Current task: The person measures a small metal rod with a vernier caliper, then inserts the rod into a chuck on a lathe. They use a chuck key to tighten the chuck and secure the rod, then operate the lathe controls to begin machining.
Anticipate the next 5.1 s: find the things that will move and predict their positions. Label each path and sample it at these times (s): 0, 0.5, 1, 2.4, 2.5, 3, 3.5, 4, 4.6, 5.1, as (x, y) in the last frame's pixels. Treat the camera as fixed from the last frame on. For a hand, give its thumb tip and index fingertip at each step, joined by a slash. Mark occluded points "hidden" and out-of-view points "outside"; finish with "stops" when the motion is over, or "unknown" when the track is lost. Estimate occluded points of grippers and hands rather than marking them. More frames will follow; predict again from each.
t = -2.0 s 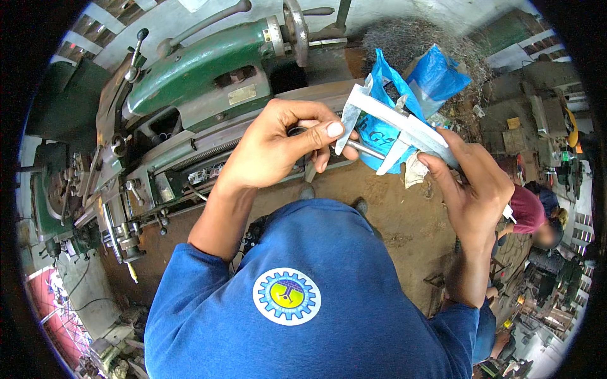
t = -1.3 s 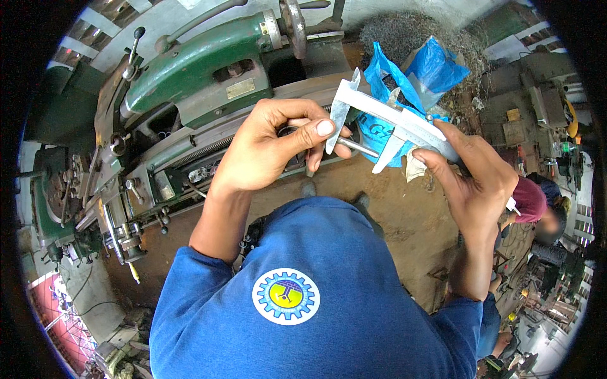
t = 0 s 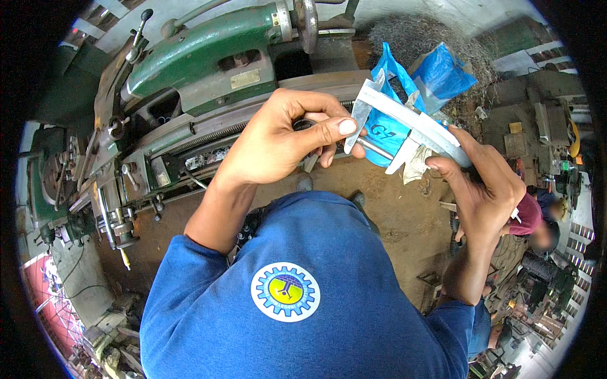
silver vernier caliper: (419, 125) (418, 130) (416, 134) (421, 145) (421, 144) (417, 142) (417, 141) (415, 140) (413, 143) (407, 152)
small steel rod: (375, 148) (375, 152) (373, 157) (374, 166) (374, 166) (369, 164) (369, 164) (366, 163) (363, 167) (354, 180)
dark slotted metal collet: (303, 125) (304, 129) (304, 132) (305, 140) (305, 140) (299, 139) (299, 139) (297, 139) (293, 141) (279, 157)
left hand: (356, 124)/(356, 138) (356, 130)/(356, 141) (352, 133)/(355, 145) (357, 141)/(358, 151) (357, 140)/(356, 152) (351, 140)/(352, 150) (351, 139)/(351, 149) (349, 140)/(349, 150) (344, 143)/(345, 153) (334, 158)/(334, 166)

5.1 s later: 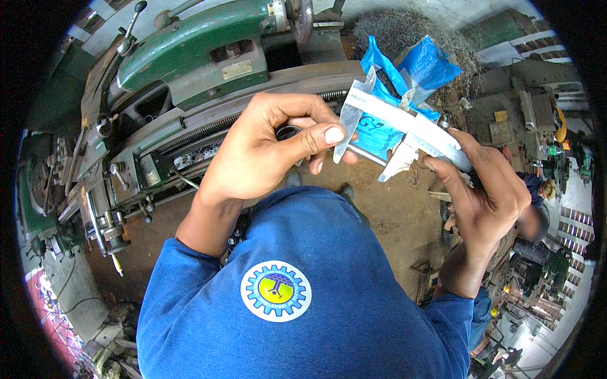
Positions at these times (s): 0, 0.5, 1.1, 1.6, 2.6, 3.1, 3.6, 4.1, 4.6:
silver vernier caliper: (414, 126) (418, 123) (422, 128) (419, 131) (409, 129) (409, 122) (408, 132) (407, 148) (408, 153)
small steel rod: (365, 154) (370, 155) (377, 156) (371, 159) (362, 154) (342, 133) (354, 160) (354, 190) (366, 198)
dark slotted metal collet: (288, 134) (294, 134) (301, 134) (294, 136) (281, 129) (277, 126) (289, 136) (298, 156) (301, 164)
right hand: (432, 163)/(458, 131) (435, 162)/(460, 129) (437, 166)/(462, 132) (438, 171)/(465, 136) (428, 165)/(452, 136) (415, 149)/(436, 124) (416, 155)/(435, 125) (403, 175)/(423, 130) (401, 180)/(422, 133)

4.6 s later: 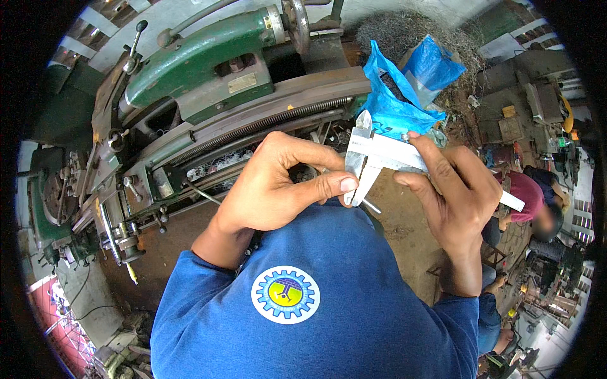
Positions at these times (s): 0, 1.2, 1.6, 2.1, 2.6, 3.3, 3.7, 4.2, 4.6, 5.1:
silver vernier caliper: (406, 155) (399, 157) (397, 153) (397, 146) (398, 143) (426, 140) (424, 142) (423, 149) (453, 115) (386, 215)
small steel rod: (366, 203) (365, 208) (365, 206) (364, 204) (363, 203) (357, 160) (354, 160) (351, 164) (351, 182) (299, 149)
dark slotted metal collet: (302, 172) (301, 175) (302, 172) (312, 169) (314, 170) (294, 148) (289, 149) (287, 154) (288, 164) (329, 207)
left hand: (354, 184)/(349, 183) (355, 184)/(350, 190) (355, 183)/(350, 189) (361, 177)/(351, 185) (360, 179)/(347, 183) (345, 139)/(351, 147) (341, 138)/(349, 147) (338, 142)/(347, 153) (338, 160)/(344, 169) (293, 154)/(298, 148)
right hand: (402, 183)/(419, 135) (401, 185)/(420, 137) (400, 182)/(419, 135) (401, 177)/(418, 131) (397, 178)/(414, 130) (415, 165)/(436, 127) (415, 165)/(437, 129) (420, 169)/(442, 134) (441, 127)/(459, 109) (386, 210)/(381, 215)

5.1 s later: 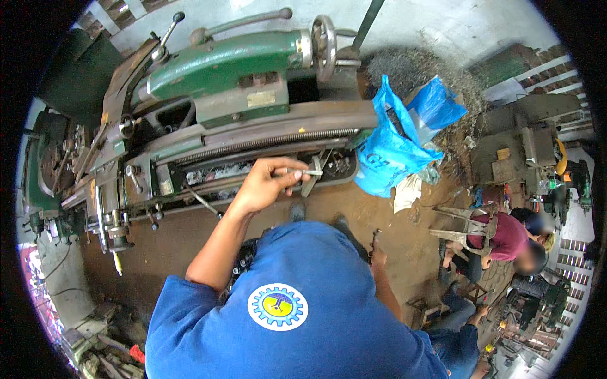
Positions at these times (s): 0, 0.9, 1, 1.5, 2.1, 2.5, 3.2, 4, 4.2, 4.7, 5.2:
silver vernier caliper: (375, 244) (359, 296) (355, 320) (344, 355) outside outside outside stops
small steel rod: (307, 171) (363, 250) (374, 276) (368, 334) (395, 337) (380, 356) (405, 366) outside stops
dark slotted metal collet: (331, 228) (354, 267) (356, 271) (364, 326) (401, 327) (385, 353) (412, 361) outside stops
left hand: (301, 175)/(306, 170) (366, 240)/(360, 244) (380, 269)/(373, 271) (377, 330)/(372, 329) (403, 336)/(401, 333) (389, 355)/(386, 352) (414, 364)/(411, 361) outside stops
right hand: (375, 239)/(369, 244) (348, 272)/(347, 270) (344, 301)/(341, 298) (333, 336)/(332, 333) outside outside outside outside stops

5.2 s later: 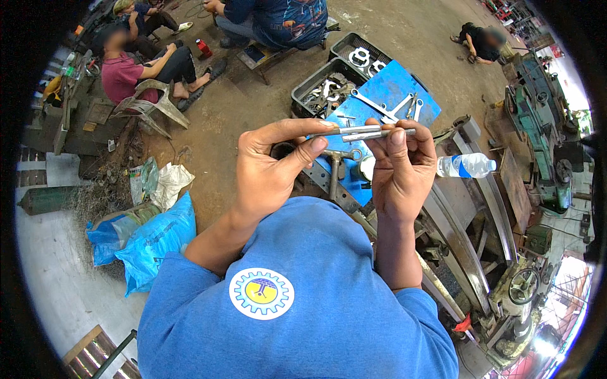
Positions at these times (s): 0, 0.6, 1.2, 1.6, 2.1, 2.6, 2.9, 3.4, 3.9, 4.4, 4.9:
small steel rod: (349, 131) (348, 133) (339, 136) (279, 172) (283, 188) (353, 208) (370, 230) (317, 207) (306, 210) (345, 267) (353, 356)
small steel rod: (377, 135) (381, 132) (360, 126) (384, 110) (365, 132) (365, 132) (365, 132) (365, 132) (365, 132) hidden hidden
left hand: (326, 143)/(329, 125) (330, 143)/(333, 126) (320, 139)/(322, 137) (272, 181)/(275, 184) (278, 198)/(277, 199) (353, 206)/(345, 208) (367, 219)/(355, 227) (309, 202)/(305, 208) (303, 204)/(295, 206) (349, 269)/(337, 266) (367, 274)/(362, 274)
right hand: (400, 136)/(397, 123) (404, 132)/(401, 123) (370, 121)/(369, 117) (378, 112)/(383, 110) (375, 121)/(377, 120) (358, 215)/(357, 210) (379, 237)/(376, 234) (388, 227)/(387, 221) outside (343, 276)/(342, 270) (353, 354)/(354, 353)

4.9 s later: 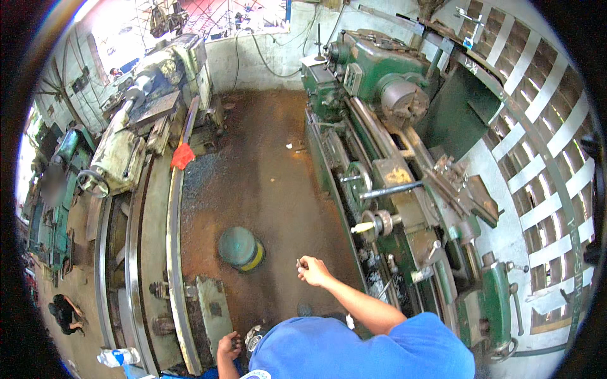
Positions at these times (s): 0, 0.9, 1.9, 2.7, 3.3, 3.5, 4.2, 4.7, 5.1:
small steel rod: (301, 264) (319, 121) hidden (386, 42) (365, 48) (365, 50) (344, 45) (346, 48) (354, 43)
dark slotted metal collet: hidden hidden hidden (270, 116) (301, 42) (326, 42) (340, 43) (340, 43) (347, 42)
left hand: (234, 332)/(237, 335) (213, 210)/(214, 214) (256, 137)/(254, 141) (282, 116)/(281, 118) (297, 41)/(302, 39) (323, 40)/(323, 42) (338, 43)/(344, 44) (340, 45)/(344, 43) (347, 38)/(353, 43)
right hand: (299, 269)/(298, 267) (322, 115)/(320, 116) (384, 55)/(387, 52) (387, 39)/(388, 41) (362, 48)/(366, 48) (362, 51)/(366, 50) (346, 48)/(348, 44) (347, 49)/(349, 47) (351, 45)/(363, 43)

